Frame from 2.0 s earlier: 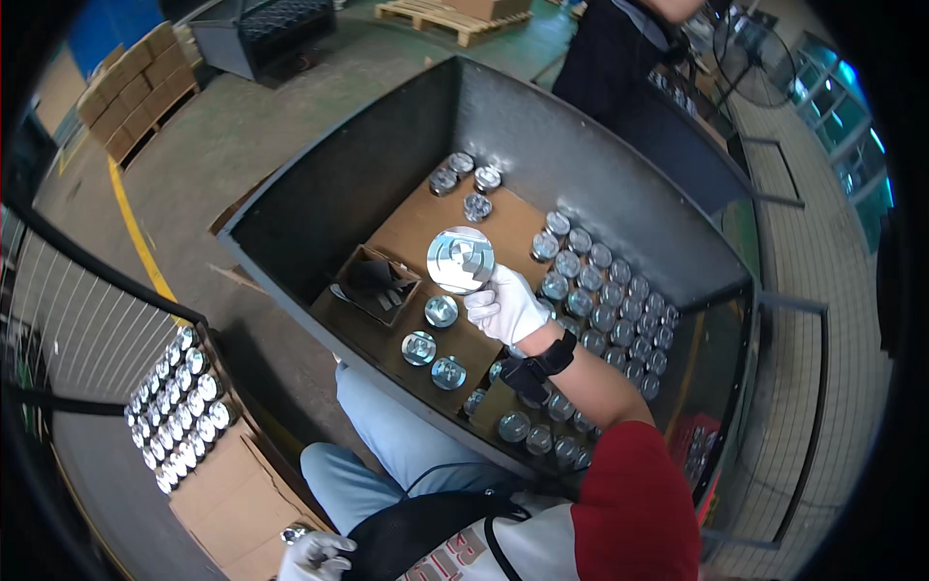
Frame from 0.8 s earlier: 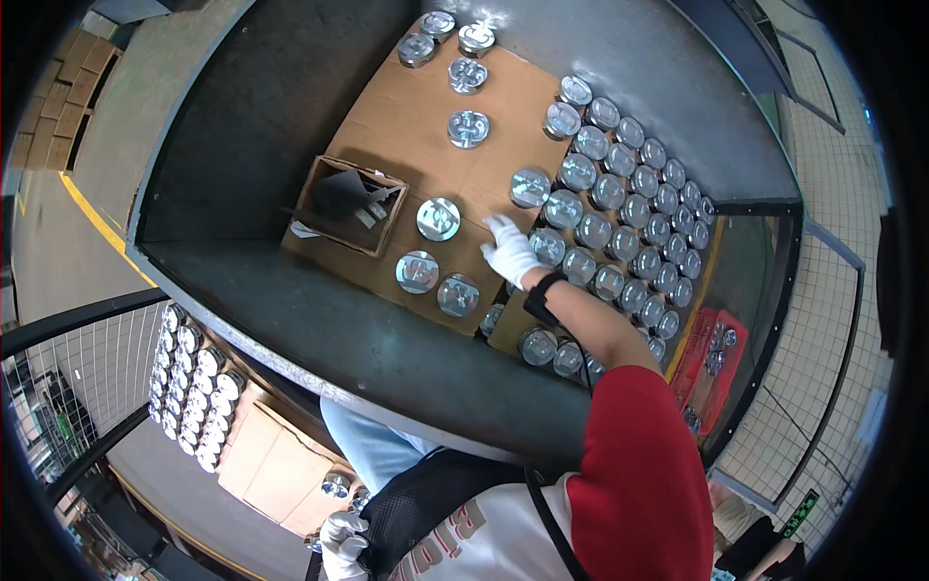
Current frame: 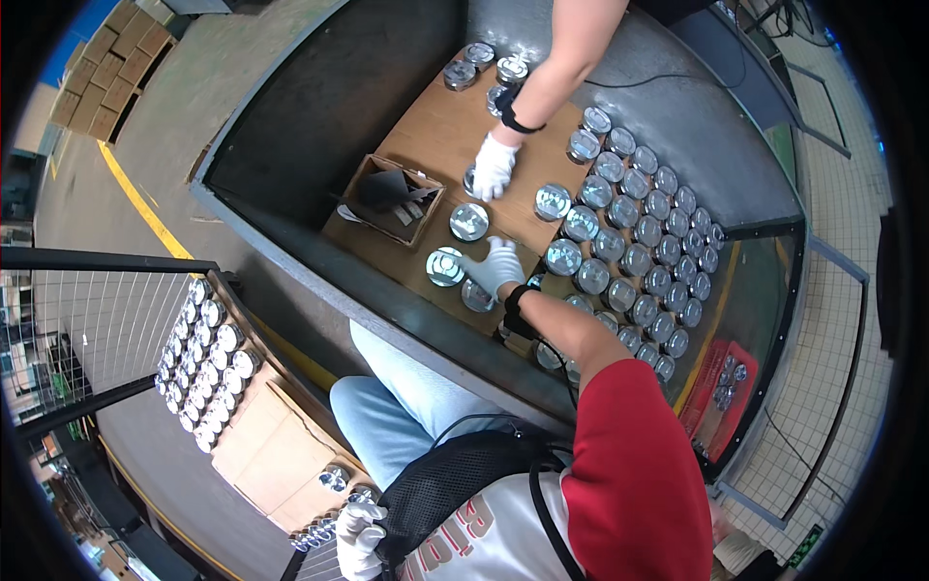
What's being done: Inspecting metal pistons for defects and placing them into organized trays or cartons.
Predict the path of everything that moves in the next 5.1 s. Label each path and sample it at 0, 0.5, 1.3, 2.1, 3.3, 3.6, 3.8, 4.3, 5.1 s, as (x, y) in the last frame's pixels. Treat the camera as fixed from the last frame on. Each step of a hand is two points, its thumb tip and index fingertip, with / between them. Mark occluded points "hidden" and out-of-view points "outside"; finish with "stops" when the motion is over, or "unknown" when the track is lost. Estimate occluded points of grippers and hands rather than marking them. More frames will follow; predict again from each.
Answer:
shiny metal piston: (469, 221) (467, 222) (483, 221) (275, 465) (344, 548) outside (364, 547) (331, 536) (254, 470)
shiny metal piston: (446, 266) (446, 266) (446, 266) (446, 266) (408, 560) outside outside (320, 463) (307, 434)
left hand: (376, 523)/(373, 508) (370, 516)/(368, 502) (312, 417)/(313, 387) (278, 467)/(269, 429) (365, 518)/(327, 470) (397, 551)/(350, 541) (395, 514)/(339, 515) (341, 499)/(313, 491) (313, 406)/(294, 399)
right hand: (459, 265)/(491, 238) (468, 242)/(496, 215) (527, 209)/(470, 176) (421, 203)/(426, 158) (453, 472)/(370, 487) (425, 557)/outside (424, 551)/(332, 558) (471, 212)/(461, 188) (490, 302)/(506, 292)

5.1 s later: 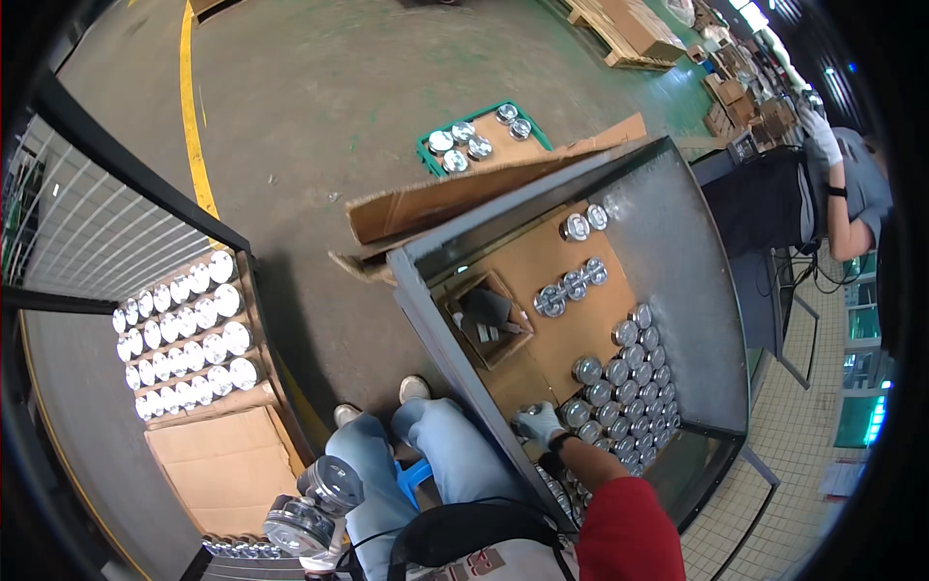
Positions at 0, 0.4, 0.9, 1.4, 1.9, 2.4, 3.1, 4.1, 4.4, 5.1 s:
shiny metal piston: (298, 526) (147, 417) (206, 79) outside (465, 48) (440, 76) (433, 68) (505, 123) (493, 141) (494, 146)
shiny metal piston: (331, 485) (218, 377) (261, 93) outside (472, 70) (448, 108) (484, 115) stops
shiny metal piston: (527, 418) (623, 328) (596, 24) (601, 15) (498, 160) (492, 166) stops
left hand: (354, 466)/(333, 452) (187, 398)/(171, 371) (225, 104)/(237, 66) outside (451, 49)/(460, 60) (434, 94)/(440, 98) (424, 71)/(432, 80) (452, 72)/(451, 87) stops
right hand: (515, 413)/(526, 408) (636, 322)/(628, 306) (652, 45)/(593, 2) (591, 0)/(619, 29) (488, 150)/(509, 160) (482, 162)/(502, 161) (476, 116)/(493, 116) (493, 128)/(512, 129) (481, 146)/(497, 144) (459, 152)/(487, 151)

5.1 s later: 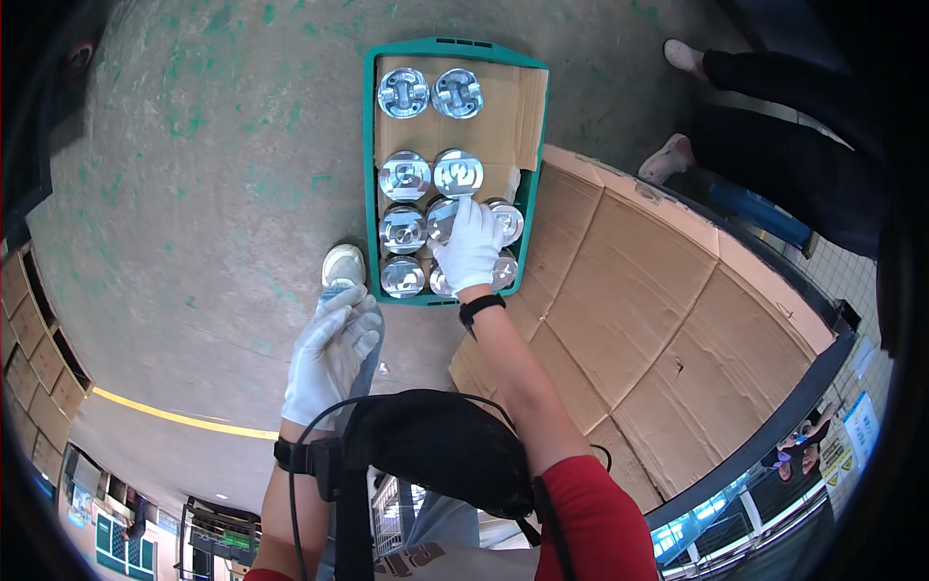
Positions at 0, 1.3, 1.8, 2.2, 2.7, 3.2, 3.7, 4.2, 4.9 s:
left hand: (339, 311)/(359, 291) (540, 485)/(539, 455) outside outside (709, 525)/(711, 510) (648, 515)/(646, 504) (642, 465)/(635, 459) (648, 473)/(639, 466) (626, 473)/(619, 469)
right hand: (434, 243)/(464, 199) (410, 413)/(412, 404) (524, 495)/(522, 483) (580, 516)/(581, 506) (670, 463)/(677, 448) (688, 453)/(692, 440) (694, 441)/(696, 429) (688, 425)/(685, 415) (664, 347)/(657, 325)

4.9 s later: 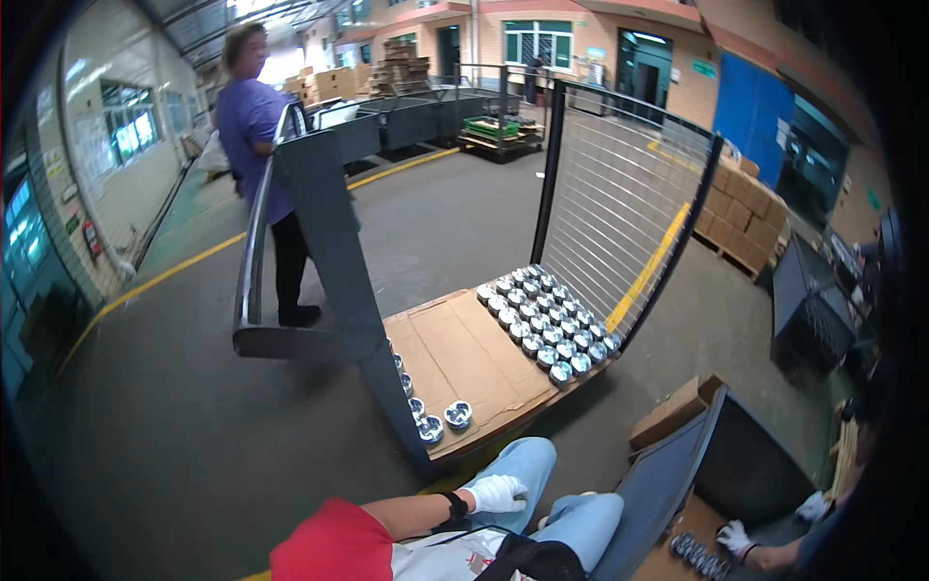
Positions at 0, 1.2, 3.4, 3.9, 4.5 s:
shiny metal piston: hidden hidden (610, 513) (556, 498) (562, 499)
left hand: (523, 503)/(525, 498) (519, 526)/(526, 522) (616, 461)/(640, 483) (557, 457)/(585, 481) (565, 459)/(596, 490)
right hand: (640, 568)/(650, 564) (614, 570)/(608, 566) (591, 527)/(635, 479) (582, 509)/(574, 499) (589, 514)/(601, 493)

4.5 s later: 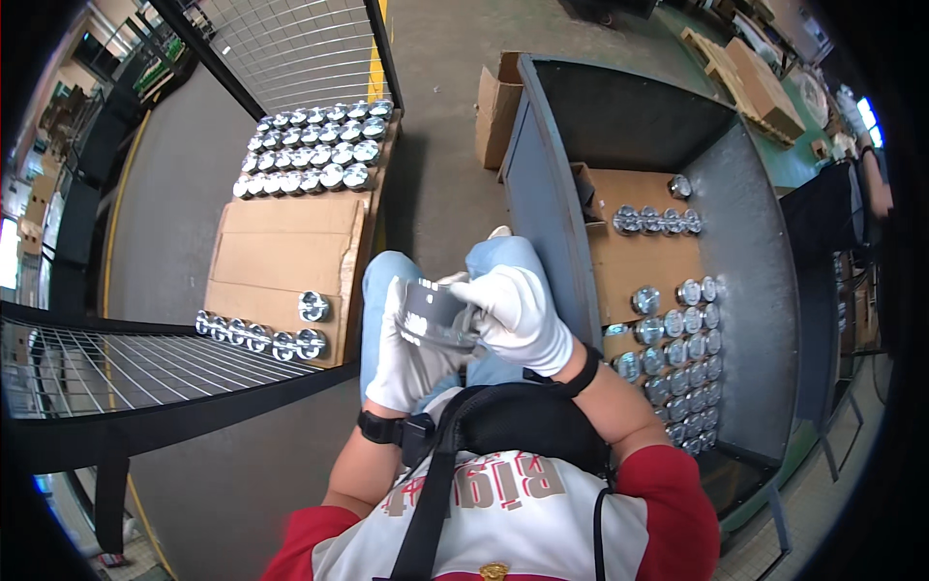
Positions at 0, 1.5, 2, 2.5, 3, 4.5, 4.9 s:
shiny metal piston: (438, 315) (433, 311) (448, 309) (445, 321) (438, 306) (436, 313) (411, 333)
left hand: (392, 281)/(461, 277) (364, 296)/(418, 271) (360, 313)/(404, 268) (420, 294)/(466, 285) (372, 295)/(401, 270) (372, 294)/(412, 265) (372, 289)/(436, 264)
right hand: (476, 312)/(458, 290) (458, 343)/(455, 274) (460, 327)/(459, 289) (459, 352)/(439, 297) (446, 336)/(448, 284) (464, 339)/(456, 306) (445, 380)/(447, 296)

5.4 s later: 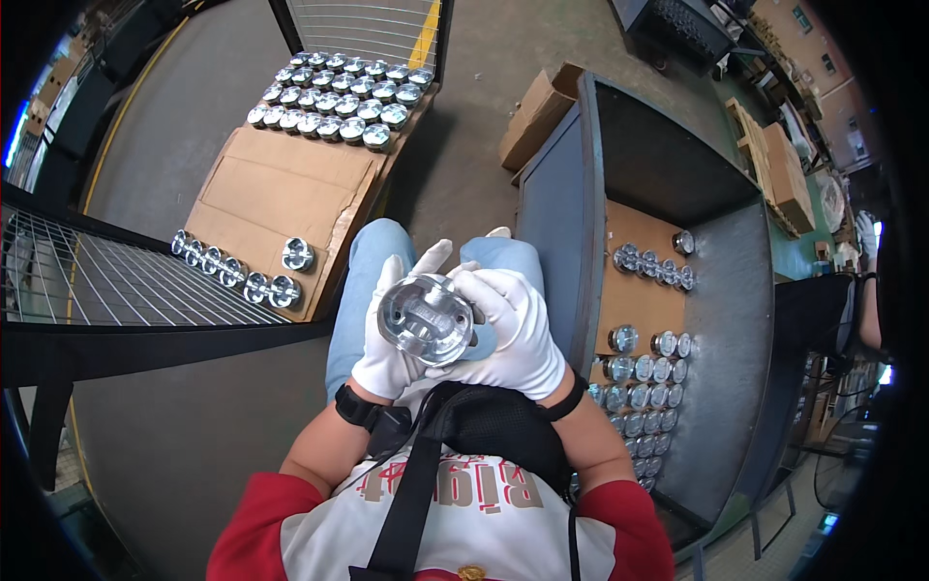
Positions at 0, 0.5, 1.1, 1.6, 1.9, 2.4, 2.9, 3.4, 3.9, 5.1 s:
shiny metal piston: (427, 320) (456, 312) (657, 295) (621, 295) stops
shiny metal piston: (623, 338) (623, 338) (623, 338) (623, 338) (623, 338) (623, 311) (673, 278) (424, 281) stops
left hand: (386, 257)/(446, 246) (396, 261)/(442, 257) (395, 410)/(407, 387) (391, 296)/(378, 281) (396, 308)/(386, 292) (384, 370)/(384, 350) (329, 342)/(366, 323) (394, 215)/(466, 215) (382, 226)/(448, 223) (388, 235)/(456, 241)
right hand: (438, 364)/(459, 279) (442, 341)/(452, 264) (652, 295)/(663, 298) (602, 296)/(620, 298) (605, 304)/(633, 307) (613, 308)/(631, 304) (714, 264)/(653, 213) (451, 310)/(500, 217) (456, 299)/(455, 257) (454, 284)/(453, 274)

